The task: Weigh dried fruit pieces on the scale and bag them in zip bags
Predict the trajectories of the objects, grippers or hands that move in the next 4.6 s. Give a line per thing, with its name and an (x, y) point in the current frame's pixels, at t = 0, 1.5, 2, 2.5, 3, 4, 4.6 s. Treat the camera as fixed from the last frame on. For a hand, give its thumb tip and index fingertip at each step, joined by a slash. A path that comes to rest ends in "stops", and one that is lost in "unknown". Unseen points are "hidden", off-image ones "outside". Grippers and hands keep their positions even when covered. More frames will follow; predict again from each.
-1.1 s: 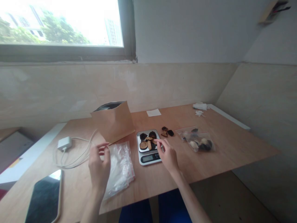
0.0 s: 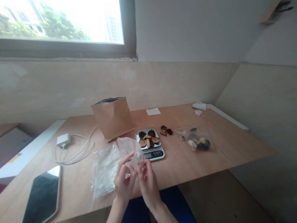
clear zip bag: (130, 155) (127, 148) (128, 146) (129, 146) (131, 148) stops
bunch of tan dried fruit slices: (152, 142) (150, 143) (150, 141) (149, 137) (132, 142) (131, 149) (132, 150)
round tan dried fruit slice: (142, 142) (142, 142) (142, 142) (142, 142) (142, 143) (142, 145) (132, 147)
left hand: (131, 166)/(133, 173) (116, 145)/(121, 145) (118, 144)/(122, 144) (121, 144)/(123, 142) (121, 145)/(126, 144) (117, 145)/(123, 139) (119, 144)/(125, 138)
right hand: (138, 167)/(138, 165) (152, 148)/(146, 141) (153, 145)/(147, 143) (152, 137)/(151, 133) (135, 138)/(133, 135) (141, 148)/(139, 144) (137, 137)/(135, 133)

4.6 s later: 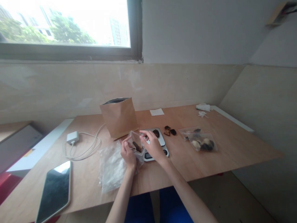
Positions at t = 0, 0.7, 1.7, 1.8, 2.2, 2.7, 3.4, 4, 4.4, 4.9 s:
clear zip bag: (136, 146) (137, 145) (137, 146) (137, 146) (137, 147) (137, 146) (146, 144) (144, 138) (143, 137) (155, 150)
dark dried fruit piece: (156, 133) hidden (154, 136) (154, 137) (137, 138) (137, 142) hidden hidden hidden hidden
left hand: (125, 142)/(130, 137) (125, 142)/(131, 137) (125, 142)/(131, 138) (125, 142)/(131, 138) (125, 142)/(130, 138) (124, 143)/(130, 139) (135, 135)/(141, 131) (134, 136)/(136, 129) (132, 138)/(136, 131) (140, 142)/(140, 134)
right hand: (143, 136)/(140, 132) (149, 132)/(146, 131) (152, 136)/(148, 133) (152, 136)/(149, 132) (136, 138)/(134, 129) (158, 159)/(153, 155) (146, 134)/(144, 130) (146, 142)/(151, 130) (153, 139)/(151, 139) (164, 140)/(163, 140)

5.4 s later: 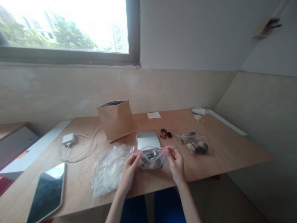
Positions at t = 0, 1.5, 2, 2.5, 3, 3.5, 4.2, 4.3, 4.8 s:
clear zip bag: (152, 159) (148, 163) stops
left hand: (139, 155)/(142, 152) (133, 154)/(136, 156) (133, 154)/(135, 159) (133, 154)/(135, 160) (133, 154)/(134, 161) (133, 154)/(136, 157) (135, 155)/(137, 159) (135, 155)/(137, 159) (136, 156)/(138, 157)
right hand: (167, 149)/(166, 148) (163, 150)/(161, 153) (164, 151)/(161, 151) (164, 151)/(161, 151) (164, 151)/(161, 151) stops

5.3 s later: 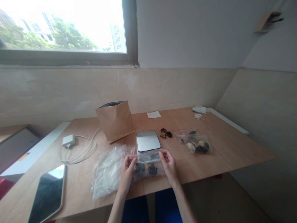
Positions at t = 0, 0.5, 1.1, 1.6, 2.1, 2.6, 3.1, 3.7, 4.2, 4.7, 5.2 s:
left hand: (136, 158)/(137, 160) (137, 157)/(138, 158) (136, 157)/(137, 157) (136, 157)/(137, 158) (139, 157)/(141, 155) (138, 158)/(139, 159) (138, 158)/(139, 158) (141, 159)/(142, 160) stops
right hand: (160, 152)/(159, 152) (159, 153)/(158, 152) (159, 153)/(158, 152) (158, 154)/(156, 154) (158, 153)/(156, 154) (156, 155)/(155, 154) (156, 156)/(156, 152) (155, 157)/(154, 159) (154, 157)/(153, 157) (153, 159)/(153, 161) (152, 160)/(151, 161)

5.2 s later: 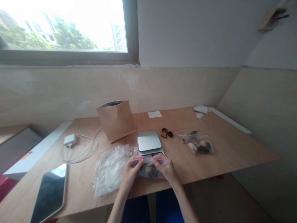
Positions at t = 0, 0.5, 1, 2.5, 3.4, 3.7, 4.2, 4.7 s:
clear zip bag: (149, 168) (149, 168) (150, 169) (149, 168) (201, 151) (201, 152) (201, 149) (201, 149)
left hand: (143, 160)/(145, 160) (145, 160)/(147, 161) (147, 161)/(148, 163) (143, 159)/(145, 162) (130, 155)/(144, 164) stops
right hand: (153, 160)/(152, 161) (153, 159)/(151, 161) (152, 160)/(152, 164) (155, 157)/(154, 160) (214, 137)/(213, 143) (204, 145)/(210, 140) (165, 136)/(164, 129) (163, 134)/(163, 133)

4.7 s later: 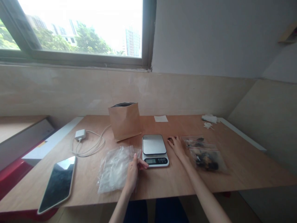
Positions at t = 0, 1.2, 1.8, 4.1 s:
brown paper pouch: (125, 121) (125, 121) (125, 121) (134, 141)
bunch of dark dried fruit pieces: (172, 141) (155, 143) stops
left hand: (136, 154)/(148, 166) (129, 155)/(133, 157) (118, 143)/(120, 141) (132, 156)/(133, 152)
right hand: (168, 139)/(168, 139) (172, 141)/(167, 142) (171, 141)/(167, 145) (135, 151)/(128, 147)

